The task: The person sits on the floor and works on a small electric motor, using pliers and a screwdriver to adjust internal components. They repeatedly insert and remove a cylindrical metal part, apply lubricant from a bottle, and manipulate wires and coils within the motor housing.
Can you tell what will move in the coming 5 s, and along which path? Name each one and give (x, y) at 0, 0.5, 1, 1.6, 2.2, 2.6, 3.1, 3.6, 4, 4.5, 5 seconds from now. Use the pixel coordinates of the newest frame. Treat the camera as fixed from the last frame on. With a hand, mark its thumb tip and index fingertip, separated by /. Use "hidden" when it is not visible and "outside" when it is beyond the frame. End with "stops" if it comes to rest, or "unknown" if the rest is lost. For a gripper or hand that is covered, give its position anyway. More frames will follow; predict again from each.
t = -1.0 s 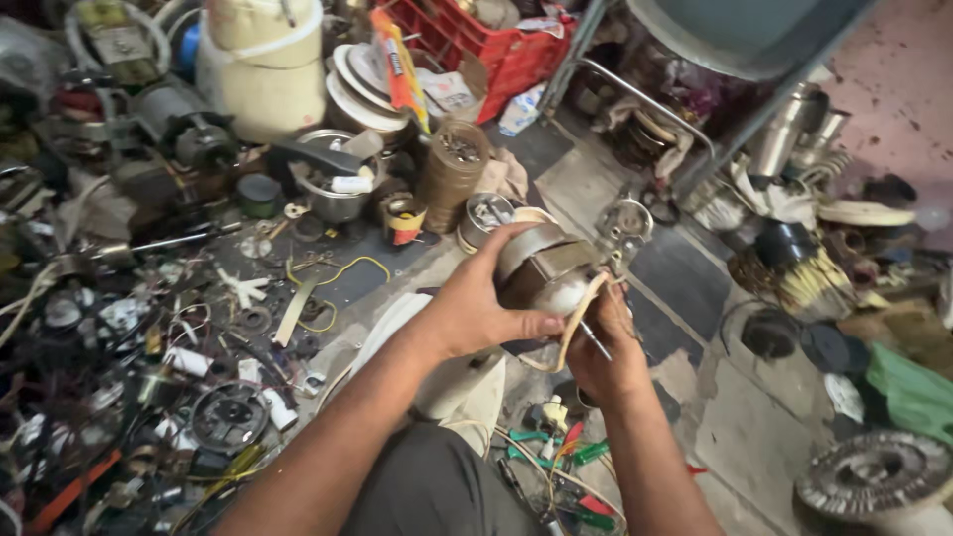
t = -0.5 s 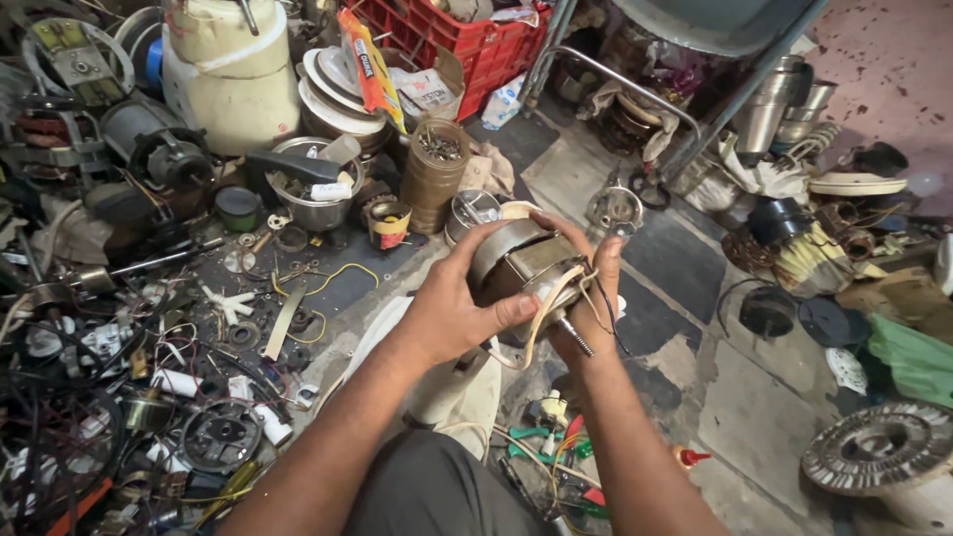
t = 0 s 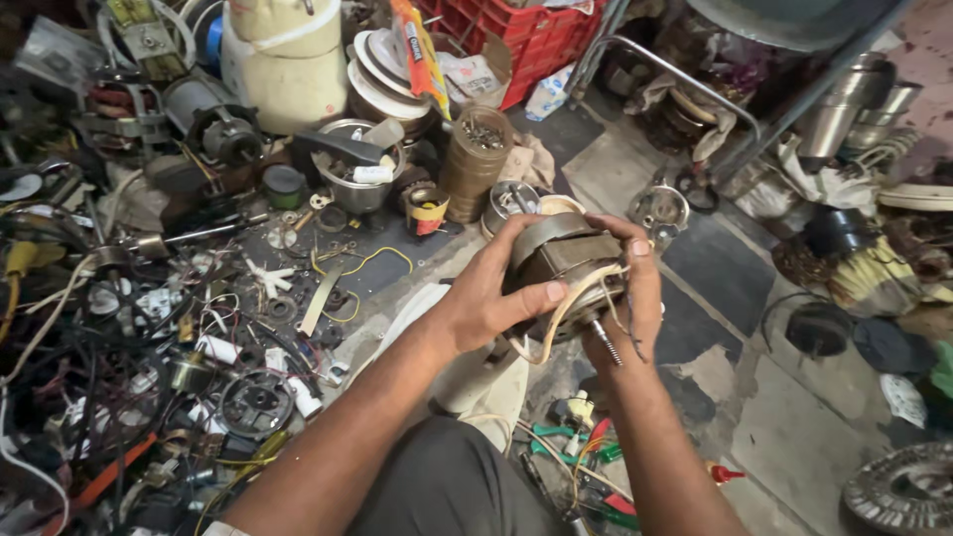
small metal electric motor: (563, 268) (566, 263) (559, 266) (573, 253) (579, 252) (563, 247) (562, 241) (569, 247) (564, 243) (558, 240) (533, 244)
left hand: (558, 292)/(556, 225) (573, 304)/(544, 219) (580, 325)/(531, 224) (568, 322)/(532, 205) (553, 199)/(567, 190) (582, 263)/(537, 210) (584, 255)/(538, 202) (578, 250)/(536, 200) (577, 253)/(536, 207) (563, 243)/(531, 203) (535, 235)/(512, 214)
right hand: (645, 249)/(601, 226) (642, 233)/(607, 222) (633, 227)/(596, 221) (574, 311)/(624, 233) (562, 296)/(625, 227) (598, 304)/(627, 237) (619, 289)/(590, 320) (608, 310)/(611, 300) (601, 266)/(575, 303) (601, 278)/(591, 295) (575, 271)/(569, 285)

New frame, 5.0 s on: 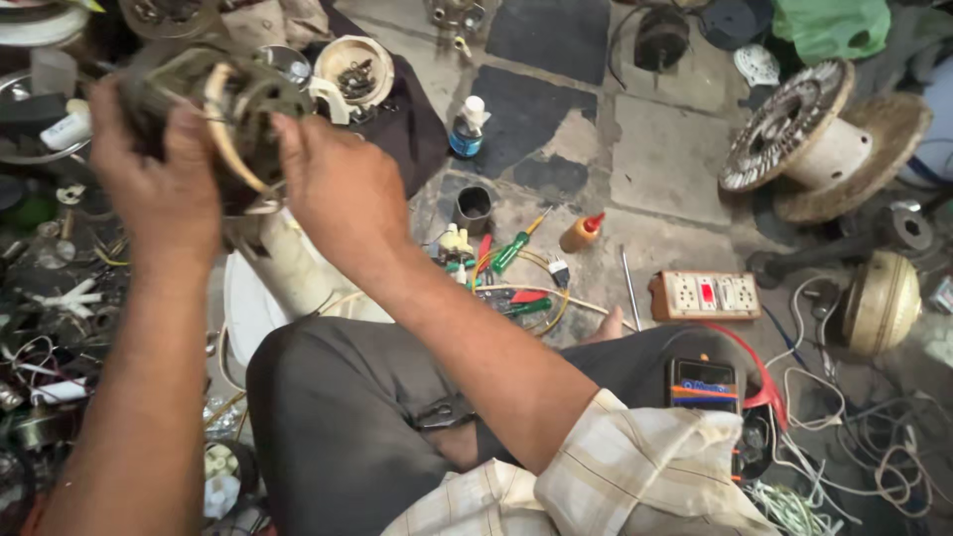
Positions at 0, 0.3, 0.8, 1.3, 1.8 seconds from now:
small metal electric motor: (209, 119) (201, 112) (212, 101) (215, 90) (221, 108)
left hand: (192, 107)/(164, 92) (173, 106)/(151, 86) (196, 101)/(154, 66) (202, 94)/(149, 58) (197, 101)/(174, 80)
right hand: (279, 126)/(303, 145) (272, 131)/(296, 148) (273, 126)/(302, 148) (303, 144)/(317, 151) (298, 161)/(314, 154)

